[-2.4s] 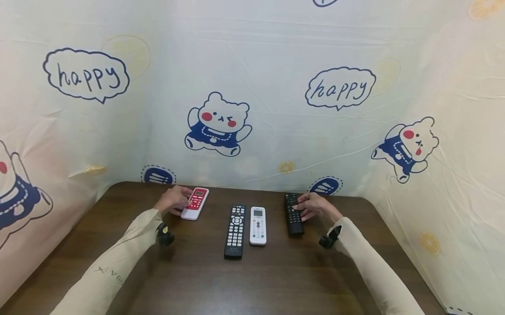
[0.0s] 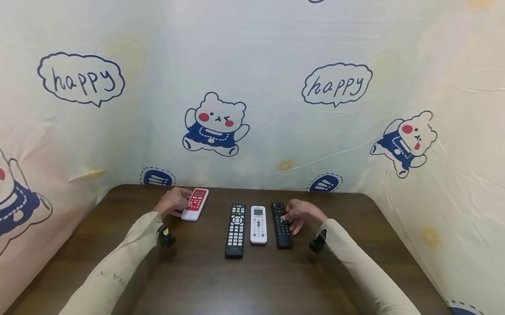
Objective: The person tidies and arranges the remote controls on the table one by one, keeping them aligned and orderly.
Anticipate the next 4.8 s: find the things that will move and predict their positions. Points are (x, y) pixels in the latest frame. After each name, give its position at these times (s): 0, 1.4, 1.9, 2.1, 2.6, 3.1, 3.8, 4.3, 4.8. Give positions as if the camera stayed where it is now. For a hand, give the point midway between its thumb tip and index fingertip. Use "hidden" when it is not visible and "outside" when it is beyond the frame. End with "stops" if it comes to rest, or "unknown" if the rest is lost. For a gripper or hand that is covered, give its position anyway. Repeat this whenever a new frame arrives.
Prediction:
red and white remote control: (195, 204) (195, 204) (195, 205) (195, 206) (199, 207) (203, 204) (205, 204) (204, 210) (209, 217)
left hand: (181, 201) (184, 197) (185, 204) (185, 204) (185, 204) (191, 199) (192, 197) (189, 203) (195, 209)

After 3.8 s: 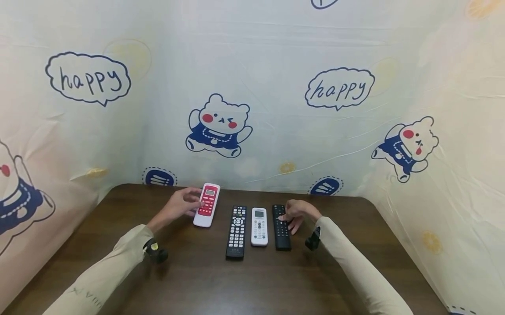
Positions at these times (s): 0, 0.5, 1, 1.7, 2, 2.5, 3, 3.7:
red and white remote control: (207, 205) (205, 211) (210, 218) (215, 225) stops
left hand: (194, 198) (191, 203) (197, 210) (203, 216) stops

